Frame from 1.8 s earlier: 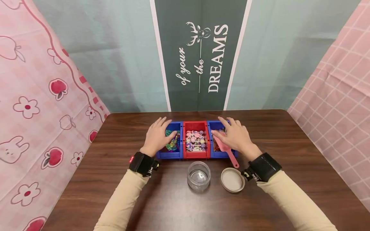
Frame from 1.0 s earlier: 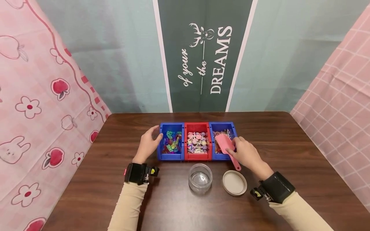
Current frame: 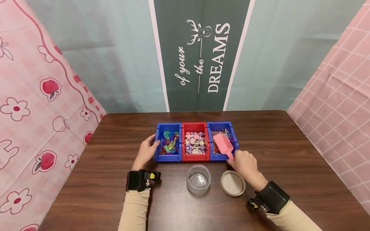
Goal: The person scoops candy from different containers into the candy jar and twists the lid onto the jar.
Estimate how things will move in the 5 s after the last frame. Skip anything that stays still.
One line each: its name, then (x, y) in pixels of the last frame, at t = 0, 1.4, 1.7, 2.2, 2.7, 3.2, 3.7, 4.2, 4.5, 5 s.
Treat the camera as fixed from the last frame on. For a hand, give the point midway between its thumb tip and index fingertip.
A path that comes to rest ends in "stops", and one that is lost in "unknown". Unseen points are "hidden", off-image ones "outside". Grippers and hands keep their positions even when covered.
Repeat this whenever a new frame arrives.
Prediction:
right hand: (237, 164) (238, 150) (238, 146) (241, 144) (239, 141) (236, 139) (236, 136) (232, 137) (232, 138) (233, 143)

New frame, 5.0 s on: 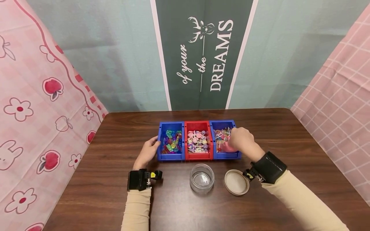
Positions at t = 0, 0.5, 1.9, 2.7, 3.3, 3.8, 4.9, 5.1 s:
right hand: (236, 143) (239, 149) (241, 152) (242, 151) (244, 152) (245, 153) (248, 155) (248, 158)

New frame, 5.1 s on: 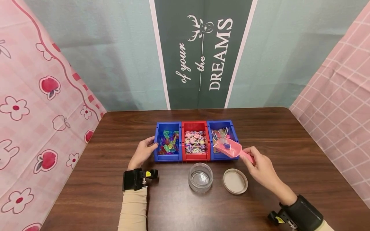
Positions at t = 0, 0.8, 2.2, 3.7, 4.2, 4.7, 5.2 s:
pink plastic scoop: (234, 150) (228, 170) (225, 171) (226, 170) (233, 158) (230, 148) (228, 145)
scoopful of lollipops with a blue candy: (225, 146) (218, 167) (216, 172) (201, 178) stops
right hand: (247, 157) (243, 175) (238, 175) (240, 174) (246, 160) (243, 147) (241, 141)

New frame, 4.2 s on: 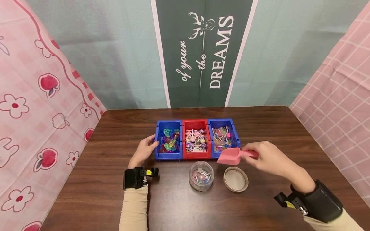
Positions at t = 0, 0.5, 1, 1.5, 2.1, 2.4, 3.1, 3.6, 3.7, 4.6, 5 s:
pink plastic scoop: (234, 156) (231, 146) (228, 143) (225, 141) (222, 144) (221, 145) (218, 146) (222, 147) (225, 146) stops
right hand: (247, 159) (244, 145) (242, 139) (234, 134) (228, 137) (225, 139) (229, 146) (236, 149) stops

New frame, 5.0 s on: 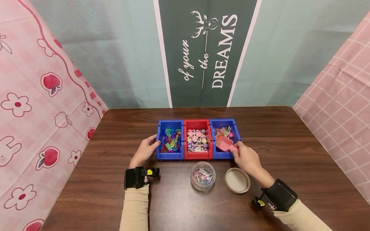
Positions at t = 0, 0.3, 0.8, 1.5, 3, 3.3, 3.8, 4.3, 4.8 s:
pink plastic scoop: (227, 144) (229, 144) (231, 144) (232, 145) (230, 172) stops
scoopful of orange and yellow lollipops: (220, 139) (220, 139) (221, 139) (221, 140) (213, 173) (213, 176) (213, 175) (209, 175) (200, 173)
right hand: (239, 150) (242, 150) (244, 151) (245, 152) (244, 178) (243, 179) (242, 177) stops

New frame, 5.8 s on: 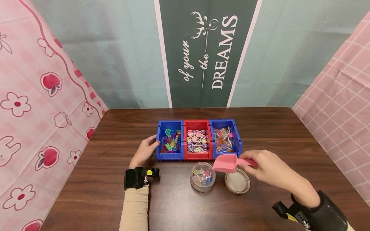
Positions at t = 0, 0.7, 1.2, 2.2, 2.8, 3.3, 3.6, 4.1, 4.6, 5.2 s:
pink plastic scoop: (231, 163) (233, 150) (229, 146) (224, 146) (222, 144) (222, 146) (221, 147) (222, 147) (225, 145) (225, 146)
right hand: (245, 167) (247, 149) (242, 144) (230, 140) (231, 141) (231, 144) (232, 145) (236, 148) (235, 154) (235, 153)

